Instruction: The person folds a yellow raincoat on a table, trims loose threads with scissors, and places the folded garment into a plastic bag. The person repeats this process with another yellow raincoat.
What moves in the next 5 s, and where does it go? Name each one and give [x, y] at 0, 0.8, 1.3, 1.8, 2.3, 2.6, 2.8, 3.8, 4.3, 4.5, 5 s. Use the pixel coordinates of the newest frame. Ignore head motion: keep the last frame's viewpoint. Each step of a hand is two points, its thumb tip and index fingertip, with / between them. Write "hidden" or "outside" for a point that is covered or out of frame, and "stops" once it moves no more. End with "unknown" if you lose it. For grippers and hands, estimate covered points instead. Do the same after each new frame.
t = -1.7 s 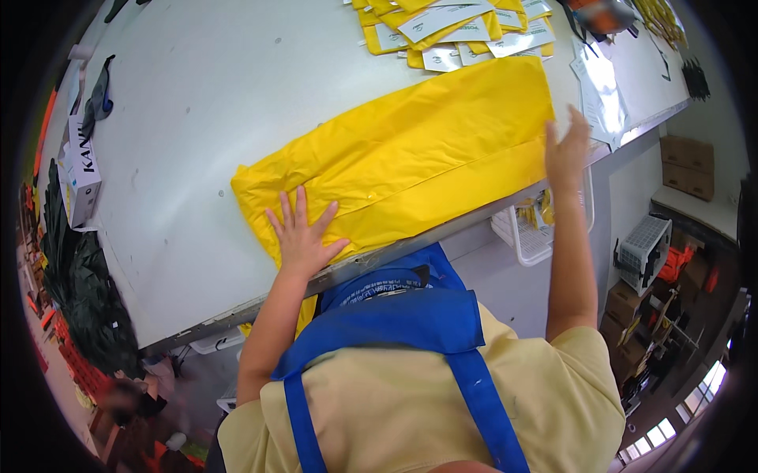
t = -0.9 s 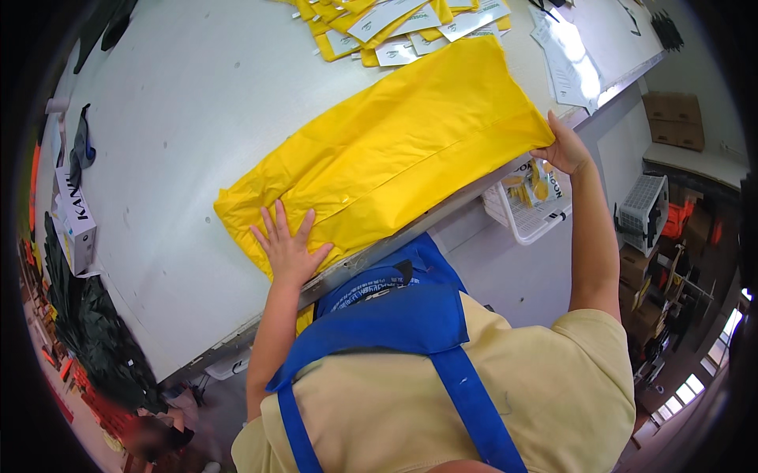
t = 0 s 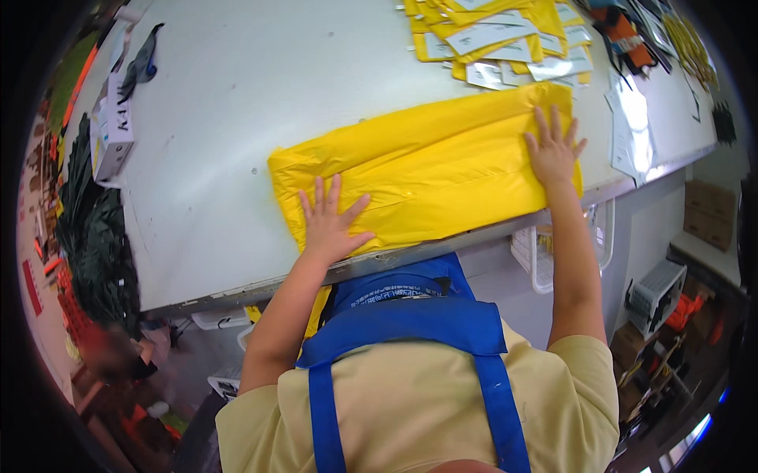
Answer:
yellow raincoat: [429, 168] [426, 175] [423, 170] [421, 174] [521, 148] [521, 148] [514, 145] [441, 157] [411, 136] [405, 141] [396, 128]
left hand: [369, 233]/[368, 196] [295, 152]/[292, 143] [356, 193]/[345, 159] [288, 217]/[285, 202] [603, 134]/[579, 119] [491, 149]/[471, 116] [462, 172]/[455, 167] [340, 169]/[376, 166] [417, 189]/[410, 170] [403, 185]/[392, 170] [378, 160]/[388, 157]
right hand: [525, 137]/[534, 111] [533, 133]/[541, 109] [499, 120]/[509, 91] [409, 170]/[429, 135] [457, 160]/[456, 141] [456, 151]/[456, 134] [460, 149]/[461, 131] [506, 178]/[506, 176] [476, 181]/[478, 182] [481, 96]/[489, 89] [527, 125]/[540, 104]

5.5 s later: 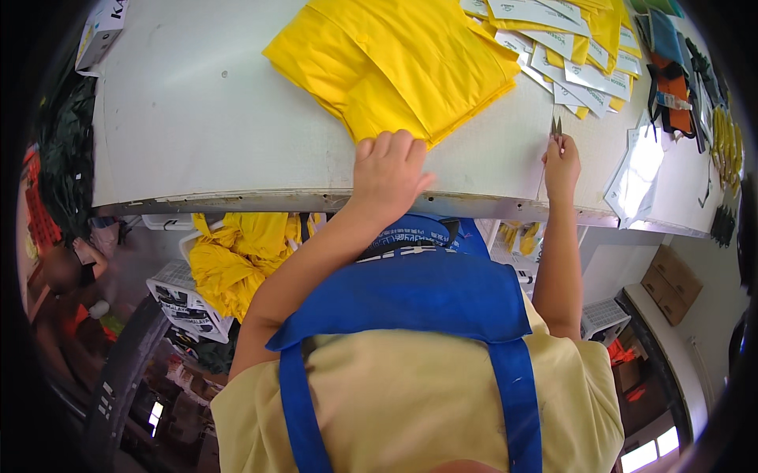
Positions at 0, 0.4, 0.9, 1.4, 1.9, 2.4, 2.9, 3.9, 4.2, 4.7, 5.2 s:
yellow raincoat: [393, 61] [422, 83] [422, 95] [388, 93] [383, 99] [379, 92] [387, 78] [399, 85] [399, 89] [405, 91] [407, 89]
small thread scissors: [557, 132] [497, 153] [426, 167] [396, 160] [388, 160] [376, 108] [368, 107] [410, 142] [410, 145] [414, 135] [414, 147]
left hand: [423, 169]/[419, 150] [408, 203]/[410, 200] [400, 213]/[398, 206] [379, 180]/[366, 169] [382, 159]/[378, 161] [378, 150]/[368, 149] [376, 141]/[368, 126] [372, 140]/[375, 125] [377, 143]/[379, 129] [377, 143]/[380, 130] [376, 145]/[373, 133]
right hand: [552, 141]/[551, 138] [501, 162]/[488, 153] [426, 172]/[422, 154] [407, 151]/[402, 143] [402, 144]/[393, 142] [383, 114]/[381, 106] [379, 113]/[374, 105] [400, 151]/[395, 130] [395, 149]/[394, 133] [396, 137]/[399, 135] [409, 160]/[419, 143]

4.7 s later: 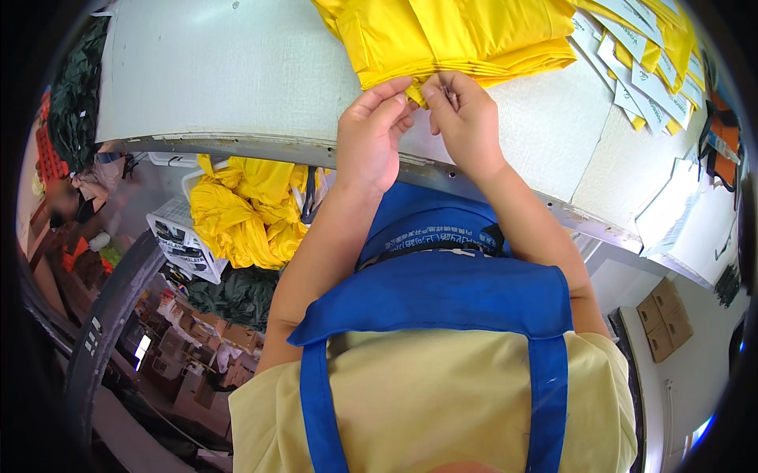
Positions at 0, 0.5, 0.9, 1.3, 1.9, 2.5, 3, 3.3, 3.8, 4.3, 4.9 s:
yellow raincoat: [448, 33] [451, 32] [451, 28] [449, 24] [427, 12] [427, 12] [427, 12] outside outside outside outside
small thread scissors: [449, 95] [446, 110] [437, 107] [456, 106] [557, 116] [594, 119] stops
left hand: [401, 97]/[407, 82] [399, 99]/[397, 85] [401, 100]/[400, 86] [406, 99]/[403, 88] [390, 123]/[386, 118] [406, 141]/[387, 129] [378, 163]/[366, 144] [388, 110]/[372, 99] [381, 82]/[380, 86] [403, 83]/[381, 73] [442, 7]/outside
right hand: [425, 94]/[429, 92] [436, 124]/[452, 106] [430, 119]/[443, 106] [441, 116]/[453, 104] [546, 123]/[559, 111] [504, 128]/[510, 108] [482, 120]/[476, 95] [429, 105]/[428, 102] [460, 64]/[457, 28] [491, 62]/[446, 14] unknown

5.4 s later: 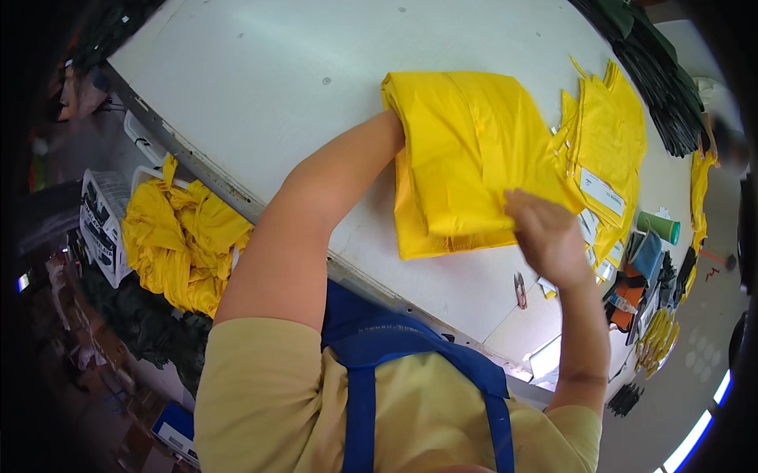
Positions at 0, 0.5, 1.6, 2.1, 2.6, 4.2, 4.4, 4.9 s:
yellow raincoat: [474, 160] [467, 157] [448, 164] [451, 190] [428, 219] [479, 245] [477, 246] [423, 290]
yellow plastic bag: hidden hidden hidden hidden hidden [412, 171] [409, 171] [444, 166]
left hand: [462, 135]/[467, 98] [454, 118]/[460, 95] [391, 174]/[372, 160] [398, 195]/[407, 182] [424, 247]/[432, 245] [370, 230]/[369, 199] [388, 233]/[409, 219] [404, 210]/[428, 197]
right hand: [520, 219]/[515, 207] [497, 236]/[485, 221] [496, 172]/[523, 151] [492, 194]/[486, 171] [420, 288]/[471, 236] [473, 268]/[496, 247] [474, 268]/[496, 248] [460, 316]/[462, 273]

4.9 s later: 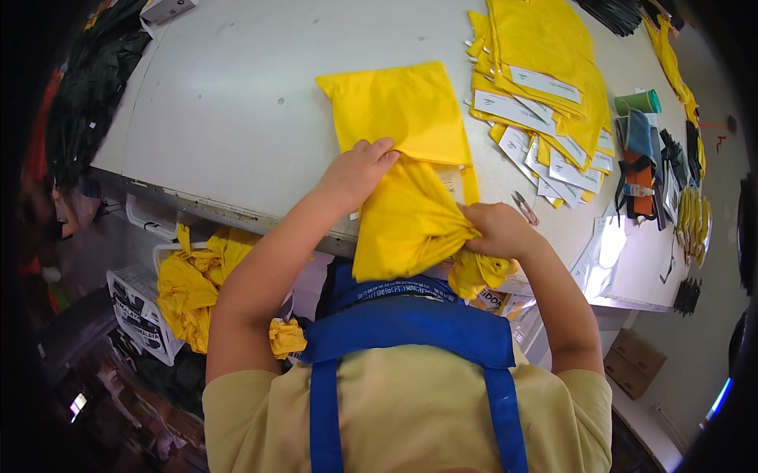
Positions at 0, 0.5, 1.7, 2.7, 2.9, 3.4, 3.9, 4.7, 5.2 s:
yellow raincoat: [417, 225] [455, 225] [446, 243] [468, 201] [456, 207] [463, 214] [439, 238] [430, 225] [423, 223]
yellow plastic bag: [397, 122] [420, 119] [421, 120] [489, 120] [474, 124] [476, 143] [434, 148] [425, 145] [414, 141]
left hand: [381, 170]/[395, 152] [417, 207]/[439, 183] [480, 195]/[484, 190] [430, 193]/[436, 169] [427, 200]/[435, 174] [416, 236]/[431, 206] [435, 218]/[443, 194] [417, 210]/[409, 177] [410, 202]/[395, 175]
right hand: [470, 245]/[456, 206] [462, 210]/[481, 179] [455, 205]/[464, 193] [492, 166]/[499, 148] [478, 172]/[485, 158] [478, 173]/[494, 150] [424, 192]/[431, 161] [402, 159]/[406, 127] [403, 174]/[400, 140]

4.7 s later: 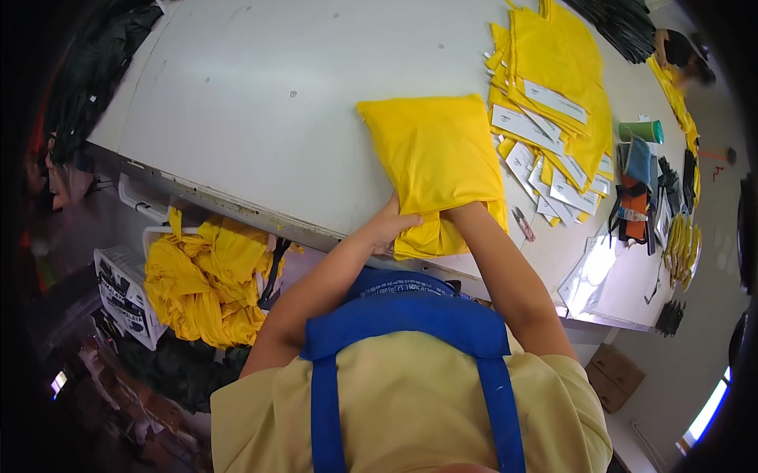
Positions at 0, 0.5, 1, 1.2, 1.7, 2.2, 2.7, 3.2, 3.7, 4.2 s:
yellow raincoat: [432, 236] [426, 233] [409, 250] [405, 248] [340, 219] [388, 177] [406, 206] [409, 212] [418, 227] [408, 225]
yellow plastic bag: [435, 156] [424, 151] [427, 171] [428, 167] [404, 165] [430, 229] [442, 243] [452, 244] [464, 254] [456, 253]
left hand: [421, 221]/[415, 185] [414, 212]/[401, 182] [402, 228]/[392, 192] [398, 228]/[390, 190] [342, 186]/[371, 153] [379, 182]/[367, 159] [393, 197]/[393, 189] [401, 195]/[402, 190] [418, 212]/[414, 210] [407, 176]/[400, 166]
right hand: [411, 169]/[417, 137] [410, 183]/[411, 149] [419, 219]/[426, 193] [388, 208]/[389, 180] [418, 199]/[422, 162] [447, 165]/[449, 148] [417, 178]/[421, 163] [427, 183]/[429, 157] [440, 187]/[440, 174] [435, 182]/[436, 170]

